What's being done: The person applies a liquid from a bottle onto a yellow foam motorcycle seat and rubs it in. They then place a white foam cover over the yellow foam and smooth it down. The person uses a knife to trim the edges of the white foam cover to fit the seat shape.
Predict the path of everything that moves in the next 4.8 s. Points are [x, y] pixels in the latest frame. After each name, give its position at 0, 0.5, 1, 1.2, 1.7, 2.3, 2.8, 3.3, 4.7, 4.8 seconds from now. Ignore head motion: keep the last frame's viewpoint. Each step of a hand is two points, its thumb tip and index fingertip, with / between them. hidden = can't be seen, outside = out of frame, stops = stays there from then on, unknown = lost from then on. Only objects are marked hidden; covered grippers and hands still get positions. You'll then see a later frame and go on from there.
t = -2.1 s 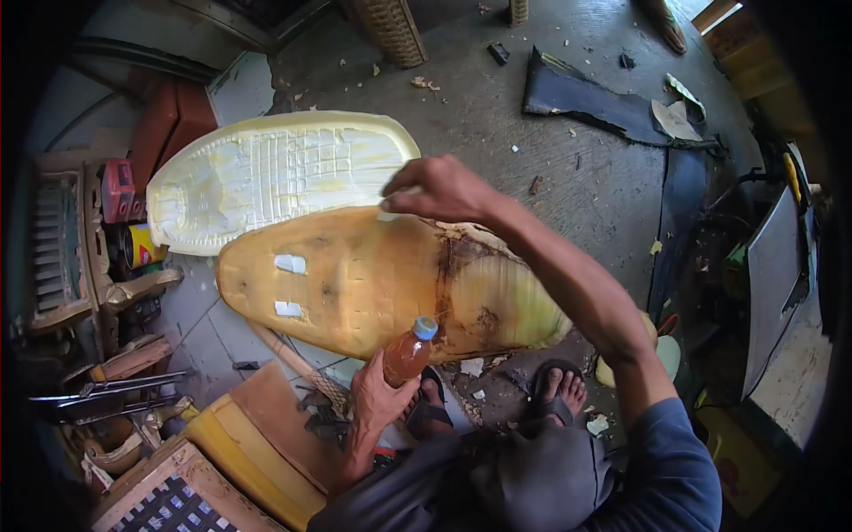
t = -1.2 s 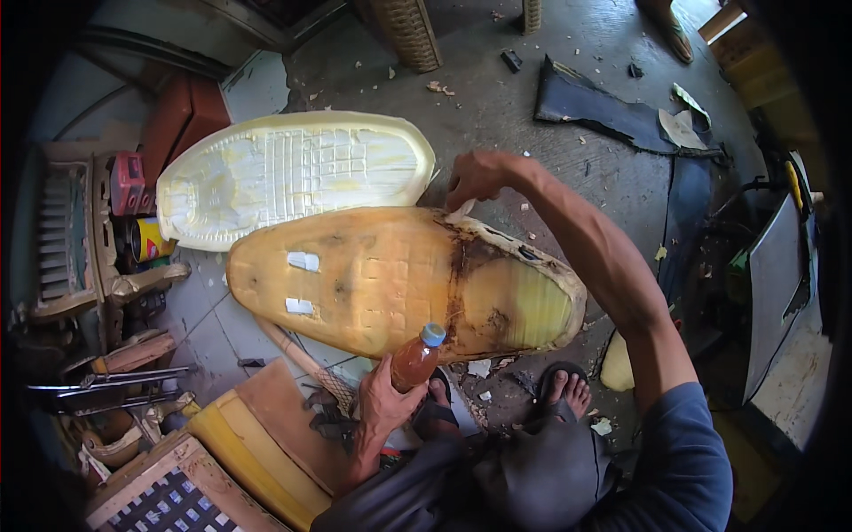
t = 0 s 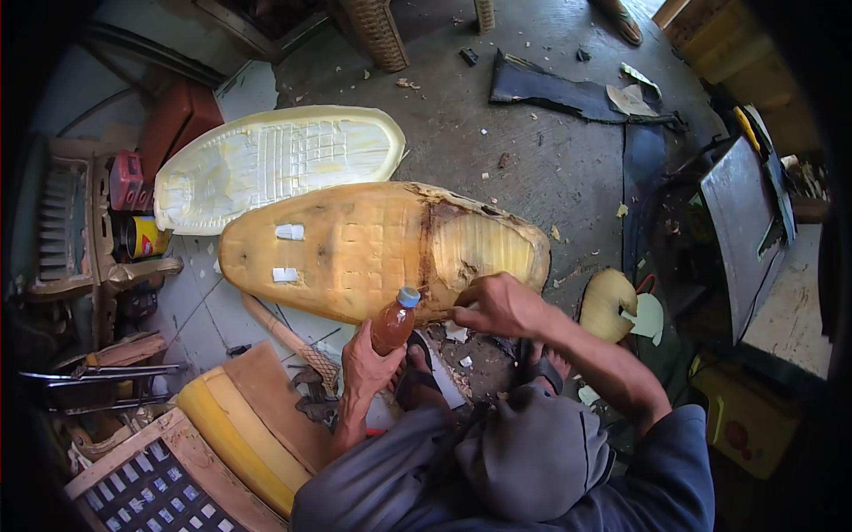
yellow foam motorcycle seat: [381, 251] [404, 212] [397, 208] stops
plastic bottle of brown liquid with blue cap: [391, 323] [403, 324] [424, 324] [425, 324] [391, 331] [331, 358] [300, 371] [311, 359] [315, 376] [315, 376]
small white foam applicator piece: [459, 314] [538, 174] [467, 253] [455, 288] [455, 284] [449, 289] [529, 220] [481, 226] [531, 267] [572, 280]
left hand: [403, 346]/[381, 326] [404, 339]/[382, 321] [414, 340]/[393, 319] [418, 338]/[398, 317] [388, 347]/[367, 332] [337, 350]/[315, 335] [287, 370]/[289, 358] [299, 363]/[314, 364] [276, 286]/[286, 284] [275, 292]/[288, 292]
right hand: [462, 320]/[462, 310] [537, 188]/[545, 170] [465, 277]/[473, 255] [457, 291]/[455, 275] [474, 288]/[461, 286] [444, 295]/[453, 281] [527, 224]/[534, 211] [472, 234]/[486, 214] [532, 274]/[530, 259] [580, 287]/[581, 266]

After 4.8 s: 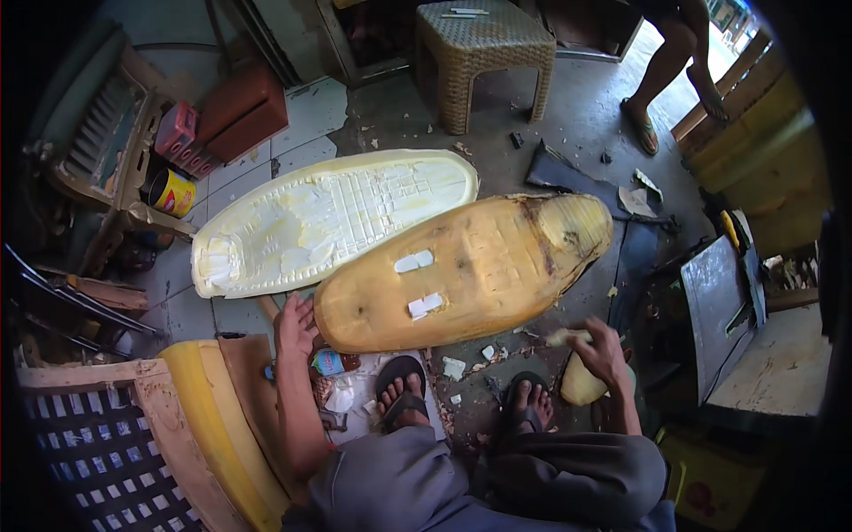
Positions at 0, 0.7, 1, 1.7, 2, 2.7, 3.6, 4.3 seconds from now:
yellow foam motorcycle seat: [462, 269] [462, 269] [486, 258] [550, 212] [527, 270] [599, 323] [599, 323] hidden
white foam seat cover: [330, 218] [335, 202] [339, 201] [314, 216] [253, 192] outside [569, 264] [547, 278]
small white foam applicator piece: [564, 336] [593, 394] stops
left hand: [293, 292]/[302, 299] [303, 249]/[320, 251] [319, 257]/[333, 253] [290, 265]/[297, 262] [239, 253]/[241, 246] [408, 242]/[455, 164] [513, 240]/[521, 249] [494, 264]/[490, 258]
right hand: [571, 341]/[574, 326] [471, 322]/[442, 320] [517, 308]/[487, 305] [616, 280]/[593, 265] [535, 337]/[526, 343] [648, 177]/[692, 149] [635, 277]/[636, 257] [585, 299]/[596, 285]

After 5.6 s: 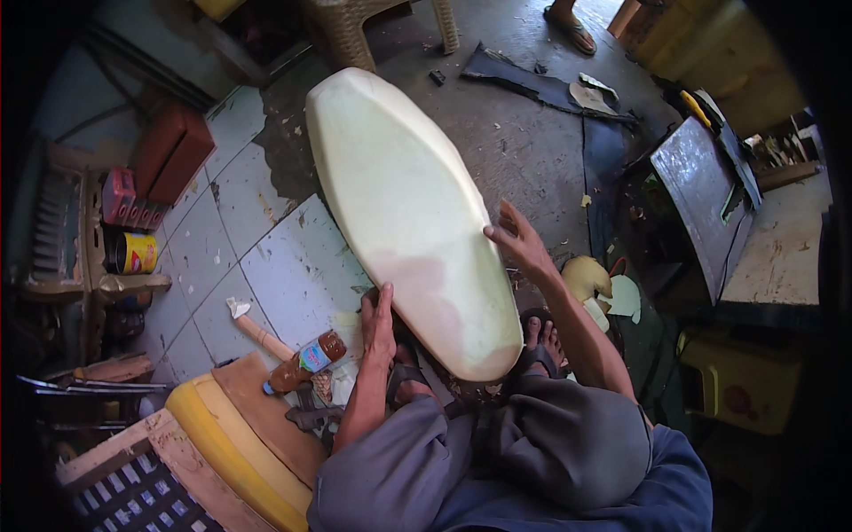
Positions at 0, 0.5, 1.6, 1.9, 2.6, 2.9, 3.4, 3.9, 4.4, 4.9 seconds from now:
white foam seat cover: [413, 223] [415, 233] [429, 214] [446, 213] [437, 212] [430, 212] [430, 212] [430, 207] [426, 205] [441, 205]
left hand: [386, 286]/[386, 288] [370, 258]/[379, 260] [419, 272]/[419, 270] [437, 265]/[441, 253] [432, 285]/[431, 257] [416, 285]/[416, 275] [440, 280]/[428, 274] [446, 279]/[428, 264] [449, 278]/[414, 268] [518, 284]/[533, 250]
right hand: [487, 230]/[506, 203] [487, 278]/[496, 247] [528, 290]/[537, 267] [548, 274]/[554, 254] [530, 294]/[540, 256] [525, 294]/[538, 258] [531, 286]/[546, 253] [531, 285]/[547, 245] [529, 284]/[549, 247] [523, 282]/[549, 257]

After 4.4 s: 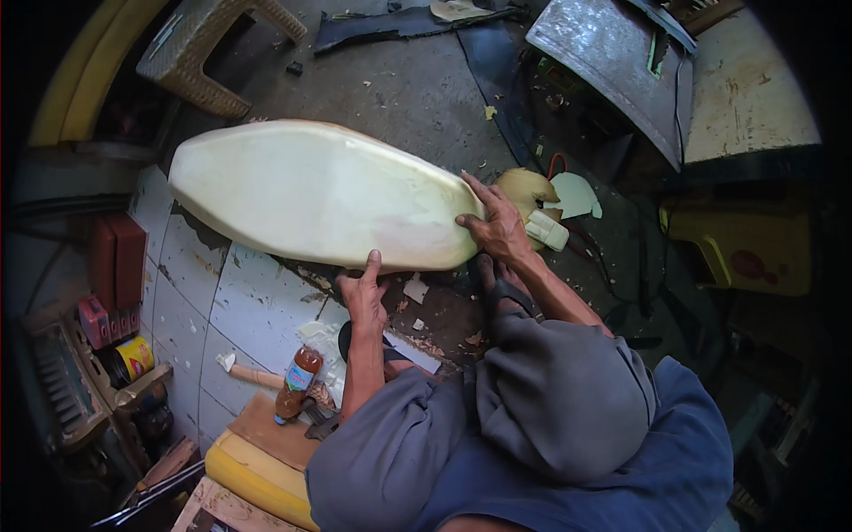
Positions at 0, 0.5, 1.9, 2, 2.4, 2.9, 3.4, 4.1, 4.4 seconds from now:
white foam seat cover: [326, 196] [332, 192] [309, 193] [307, 191] [297, 198] [312, 220] [325, 222] [361, 218] [371, 211]
left hand: [380, 252]/[350, 255] [448, 229]/[447, 189] [381, 210]/[379, 171] [382, 211]/[381, 171] [391, 214]/[390, 174] [293, 264]/[263, 264] [291, 257]/[285, 254] [302, 234]/[303, 237] [288, 220]/[300, 217]
right hand: [460, 224]/[467, 177] [453, 224]/[473, 187] [419, 200]/[430, 166] [418, 199]/[430, 166] [424, 205]/[435, 173] [443, 265]/[450, 238] [360, 195]/[381, 168] [369, 130]/[396, 119] [356, 98]/[380, 110]

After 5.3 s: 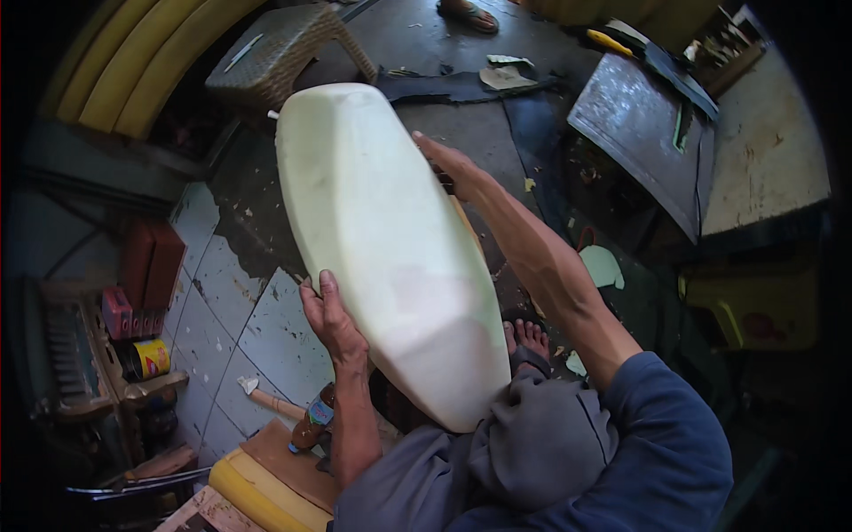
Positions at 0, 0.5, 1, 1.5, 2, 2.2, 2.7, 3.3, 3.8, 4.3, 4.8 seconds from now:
white foam seat cover: [393, 255] [393, 249] [398, 239] [401, 253] [408, 261] [413, 264] [414, 262] [406, 262] [405, 257] [392, 241] [397, 239]
left hand: [322, 272]/[327, 265] [327, 269]/[325, 263] [321, 274]/[330, 273] [324, 269]/[327, 274] [328, 269]/[329, 277] [334, 267]/[333, 276] [358, 293]/[352, 301] [366, 293]/[360, 302] [369, 300]/[342, 304] [381, 286]/[348, 288] [388, 304]/[352, 299]
right hand: [415, 133]/[412, 161] [394, 113]/[384, 137] [401, 114]/[426, 121] [389, 157]/[413, 122] [391, 164]/[408, 135] [396, 167]/[423, 144] [452, 271]/[484, 239] [448, 275]/[482, 239] [456, 276]/[484, 243] [449, 246]/[477, 222] [460, 266]/[485, 238]

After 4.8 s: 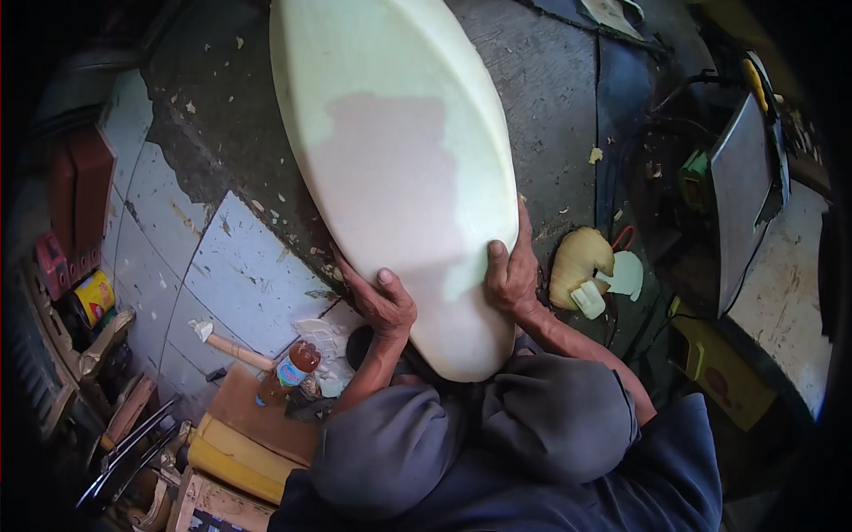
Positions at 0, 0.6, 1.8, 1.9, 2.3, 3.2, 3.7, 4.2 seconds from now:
white foam seat cover: [406, 173] [410, 183] [351, 239] [339, 236] [335, 172] [322, 157] [334, 158] [335, 160]
left hand: [383, 266]/[331, 247] [400, 260]/[353, 239] [367, 330]/[332, 306] [357, 313]/[320, 290] [350, 251]/[300, 234] [419, 230]/[399, 176] [455, 219]/[461, 164] [442, 216]/[456, 168]
right hand: [490, 240]/[522, 198] [501, 227]/[529, 192] [439, 320]/[459, 238] [429, 278]/[446, 198] [430, 184]/[458, 130] [414, 175]/[440, 120] [389, 217]/[394, 158] [423, 248]/[424, 194]

